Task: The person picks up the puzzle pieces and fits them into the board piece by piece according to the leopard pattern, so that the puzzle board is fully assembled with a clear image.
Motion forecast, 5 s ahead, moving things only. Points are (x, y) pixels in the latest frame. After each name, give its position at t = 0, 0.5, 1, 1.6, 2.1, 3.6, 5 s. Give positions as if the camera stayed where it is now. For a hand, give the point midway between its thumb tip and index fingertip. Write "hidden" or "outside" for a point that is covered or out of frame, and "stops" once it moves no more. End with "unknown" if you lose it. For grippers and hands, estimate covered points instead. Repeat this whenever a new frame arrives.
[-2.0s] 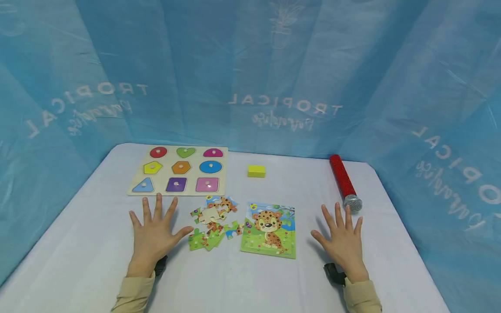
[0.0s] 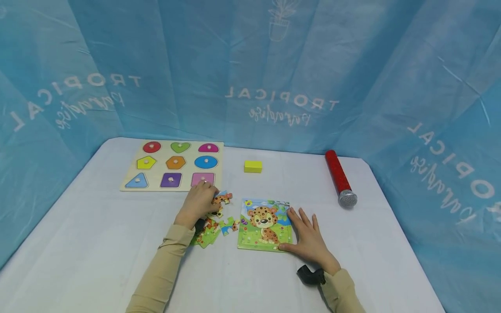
jigsaw piece with leopard forehead: (223, 198) (250, 209) (268, 214) (268, 211) stops
jigsaw corner piece with sky and bee: (207, 198) (207, 198) (207, 198) (207, 198) (207, 198) (199, 202) (249, 206)
left hand: (214, 199) (245, 208) (256, 226) (266, 230) (263, 226) (196, 201) (248, 206)

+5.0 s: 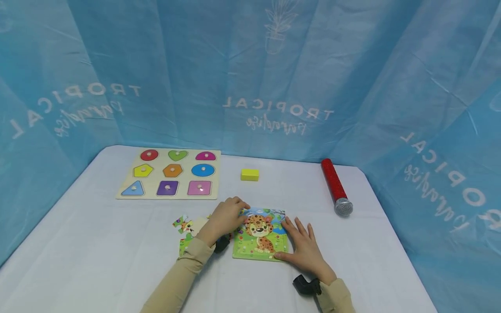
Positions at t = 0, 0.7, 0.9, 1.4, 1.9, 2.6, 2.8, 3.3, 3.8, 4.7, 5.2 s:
jigsaw edge piece with butterfly: (181, 223) (181, 223) (181, 223) (181, 223) (181, 223) (181, 223) (181, 223) (181, 223) (181, 226) (239, 222) (241, 222)
left hand: (244, 214) (245, 225) (245, 225) (249, 226) (254, 230) (248, 230) (248, 228) (223, 213) (176, 224) (240, 221) (242, 219)

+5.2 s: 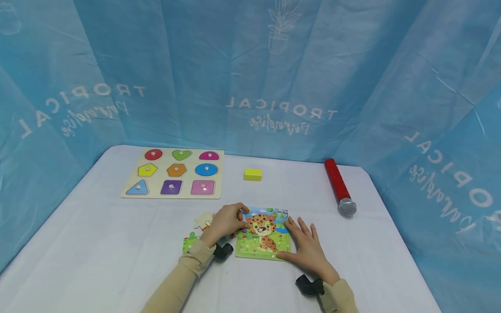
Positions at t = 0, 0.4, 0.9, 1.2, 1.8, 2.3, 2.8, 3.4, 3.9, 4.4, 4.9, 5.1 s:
jigsaw corner piece with tree branch: (204, 220) (204, 220) (204, 220) (207, 214) (199, 214) (218, 214) (273, 213) (277, 216) stops
left hand: (245, 218) (246, 217) (238, 213) (213, 207) (196, 210) (216, 206) (259, 215) (265, 226) (273, 234) (272, 231) (266, 224) (244, 215)

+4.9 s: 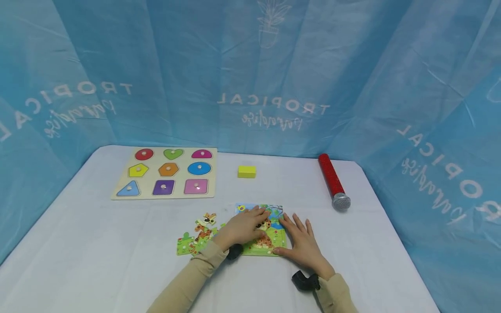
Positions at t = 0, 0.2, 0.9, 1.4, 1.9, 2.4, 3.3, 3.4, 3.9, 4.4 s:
jigsaw piece with leopard face: (208, 219) (207, 219) (201, 219) (195, 219) (233, 224) (261, 223) (260, 226) stops
left hand: (261, 222) (239, 214) (197, 220) (193, 220) (230, 222) (251, 220) (254, 237) (253, 237) (231, 225) (185, 237)

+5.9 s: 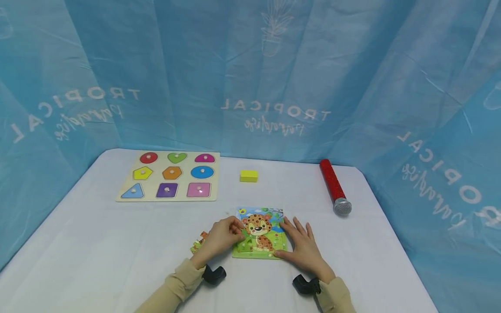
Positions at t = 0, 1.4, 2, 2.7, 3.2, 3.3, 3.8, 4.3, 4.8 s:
jigsaw edge piece with blue pond: hidden (222, 234) (218, 229) (232, 222) (254, 225) (259, 224) (273, 222) (274, 229) (275, 230)
left hand: (239, 232) (216, 226) (217, 229) (226, 218) (244, 223) (248, 222) (261, 224) (265, 237) (264, 242)

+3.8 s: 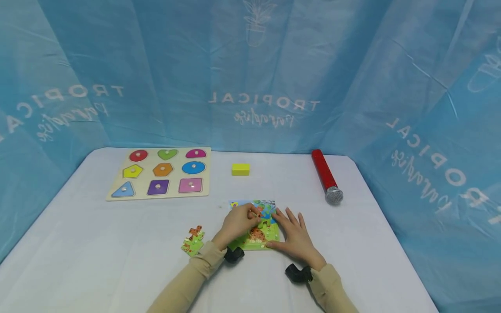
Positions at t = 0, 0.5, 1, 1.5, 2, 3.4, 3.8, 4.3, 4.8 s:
green jigsaw corner piece with tail: (192, 247) (192, 247) (192, 247) (192, 247) (192, 247) (199, 227) (229, 218) (254, 220) (258, 228)
left hand: (254, 217) (258, 230) (257, 234) (255, 230) (218, 211) (196, 226) (223, 220) (250, 225) (253, 227)

